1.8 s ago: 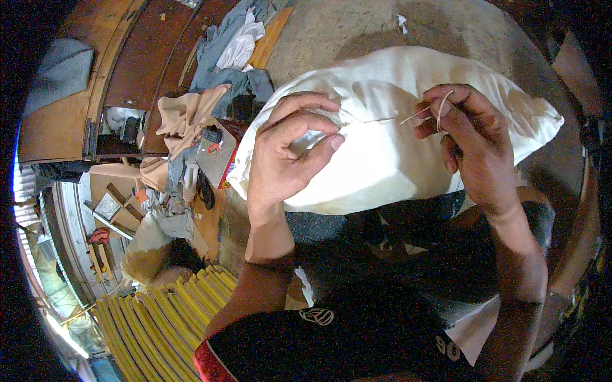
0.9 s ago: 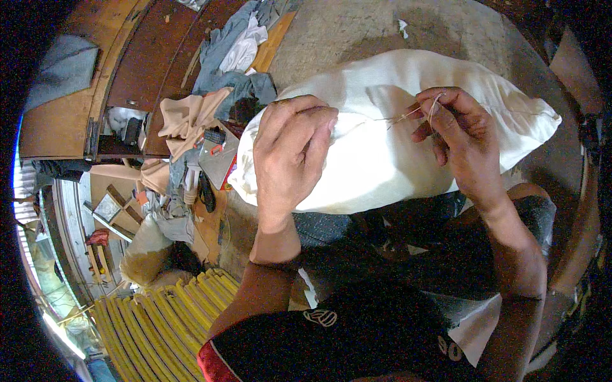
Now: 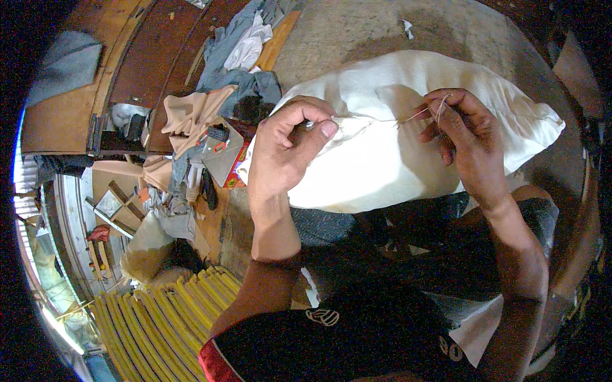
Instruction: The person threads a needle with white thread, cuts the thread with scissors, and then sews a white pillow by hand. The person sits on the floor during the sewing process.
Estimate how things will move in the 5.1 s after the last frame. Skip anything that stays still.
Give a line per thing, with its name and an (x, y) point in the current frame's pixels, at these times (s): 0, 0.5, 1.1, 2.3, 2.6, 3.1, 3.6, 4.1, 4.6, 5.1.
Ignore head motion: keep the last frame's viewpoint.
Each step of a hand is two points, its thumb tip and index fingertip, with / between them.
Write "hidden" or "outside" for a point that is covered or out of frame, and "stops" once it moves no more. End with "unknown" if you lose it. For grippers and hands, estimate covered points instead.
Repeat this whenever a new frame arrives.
sewing needle with white thread: (414, 115) (417, 115) (417, 115) (416, 110) (404, 107) (398, 106) (396, 109) (392, 109) stops
left hand: (337, 128)/(333, 122) (330, 124)/(328, 113) (351, 145)/(344, 142) (365, 143)/(360, 131) (369, 144)/(364, 126) (362, 139)/(357, 126) (360, 138)/(357, 126) (358, 139)/(365, 126) stops
right hand: (439, 103)/(428, 105) (442, 102)/(429, 102) (438, 104)/(428, 108) (439, 101)/(426, 102) (427, 99)/(415, 99) (421, 104)/(408, 100) (419, 105)/(406, 104) (416, 103)/(403, 106) stops

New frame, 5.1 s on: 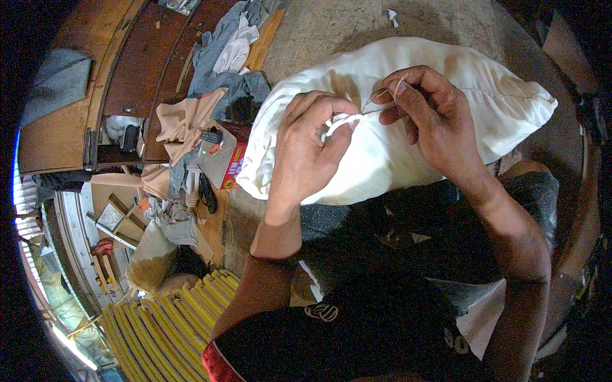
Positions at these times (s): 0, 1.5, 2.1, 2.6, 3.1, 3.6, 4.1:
sewing needle with white thread: (375, 94) (379, 93) (382, 84) (376, 92) (372, 95) (372, 99) (375, 106)
right hand: (398, 83)/(388, 89) (406, 80)/(395, 84) (409, 77)/(396, 77) (402, 83)/(390, 85) (398, 84)/(387, 89) (396, 82)/(385, 92) (393, 89)/(383, 99)

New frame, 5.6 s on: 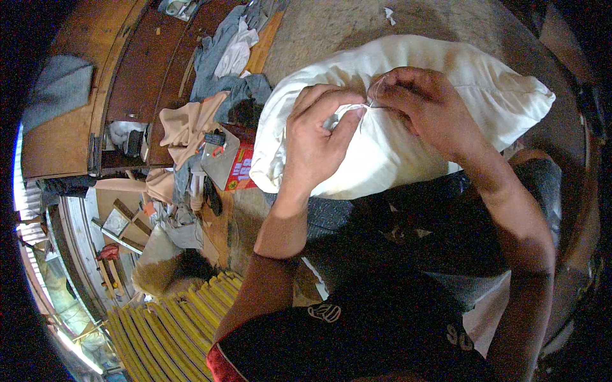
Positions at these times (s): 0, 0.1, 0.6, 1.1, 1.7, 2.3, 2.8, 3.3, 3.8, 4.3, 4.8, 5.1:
sewing needle with white thread: (370, 101) (370, 103) (376, 109) (369, 121) (325, 155) (459, 209) (467, 233) (414, 266) (339, 277) (342, 276) (343, 283) (342, 283)
left hand: (357, 111)/(357, 100) (356, 114)/(358, 101) (361, 131)/(372, 125) (357, 149)/(359, 144) (178, 284)/(172, 256) (400, 221)/(411, 200) (406, 228)/(428, 216) (382, 272)/(389, 267) (314, 295)/(320, 287) (300, 276)/(309, 276) stops
right hand: (382, 89)/(377, 93) (382, 85)/(380, 92) (388, 80)/(381, 82) (382, 83)/(375, 81) (396, 90)/(385, 69) (522, 288)/(512, 292) unknown

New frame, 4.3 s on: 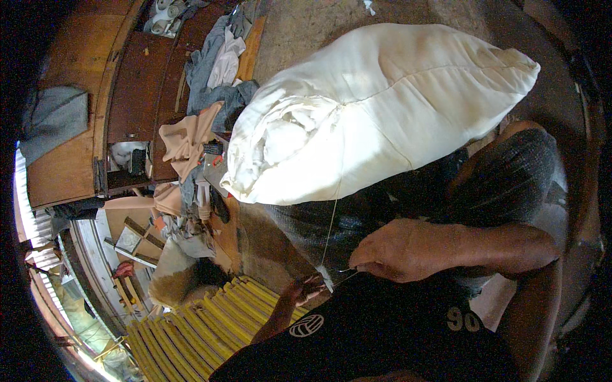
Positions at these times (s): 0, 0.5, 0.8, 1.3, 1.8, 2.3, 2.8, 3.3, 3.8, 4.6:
sewing needle with white thread: (346, 270) (348, 278) (348, 278) (382, 201) (403, 132) (402, 125) (397, 123) (390, 121) (388, 123) (381, 138)
left hand: (309, 275)/(318, 274) (311, 275)/(320, 275) (311, 274)/(320, 275) (280, 244)/(285, 241) (390, 163)/(377, 155) (380, 167)/(374, 148) (375, 159)/(364, 134) (375, 156)/(360, 130) (376, 155)/(359, 129) (372, 154)/(360, 134)
right hand: (368, 271)/(359, 266) (370, 279)/(369, 275) (366, 280)/(369, 274) (401, 203)/(398, 196) (417, 138)/(415, 127) (413, 131)/(412, 120) (411, 131)/(411, 123) (408, 130)/(407, 123) (405, 133)/(405, 127) (400, 142)/(396, 134)

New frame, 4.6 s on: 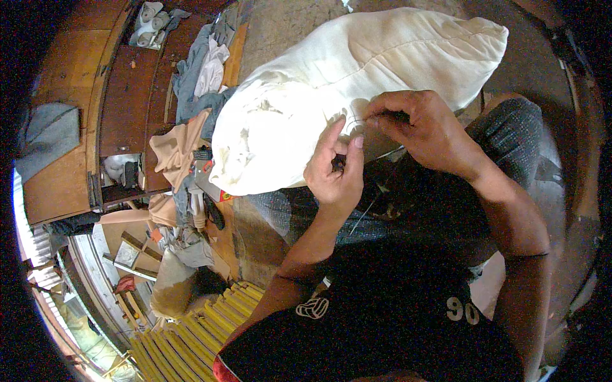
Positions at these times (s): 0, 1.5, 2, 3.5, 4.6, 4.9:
sewing needle with white thread: (360, 120) (339, 144) (313, 210) (318, 198) (325, 180) (332, 194)
left hand: (353, 138)/(339, 118) (262, 253)/(260, 255) (249, 242)/(246, 242) (302, 284)/(301, 286) (319, 131)/(310, 108) (321, 114)/(315, 102)
right hand: (378, 121)/(374, 115) (495, 105)/(447, 77) (406, 121)/(394, 100) (323, 185)/(323, 172) (343, 191)/(329, 188) (352, 210)/(342, 209)

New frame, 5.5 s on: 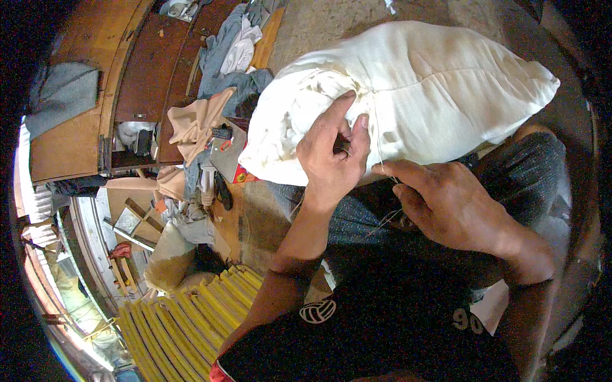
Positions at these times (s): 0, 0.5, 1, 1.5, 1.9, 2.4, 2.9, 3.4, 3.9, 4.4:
white stuffed pillow: (394, 100) (393, 100) (397, 101) (399, 103) (405, 105) stops
sewing needle with white thread: (382, 164) (382, 135) (374, 113) (378, 111) (367, 115) (376, 129) (375, 131) (378, 127) (384, 125) (381, 134)
left hand: (362, 119)/(350, 97) (377, 136)/(383, 123) (364, 132)/(365, 122) (364, 132)/(366, 121) (358, 123)/(356, 116) (367, 133)/(366, 127) (363, 139)/(362, 134) (367, 140)/(367, 132) (370, 133)/(370, 122) (367, 146)/(370, 140)
right hand: (405, 197)/(390, 172) (420, 170)/(417, 157) (389, 101)/(383, 89) (401, 93)/(401, 82) (410, 112)/(405, 98) (417, 134)/(413, 125) (407, 120)/(407, 115) (390, 106)/(396, 100) (401, 134)/(403, 142) (400, 104)/(402, 113)

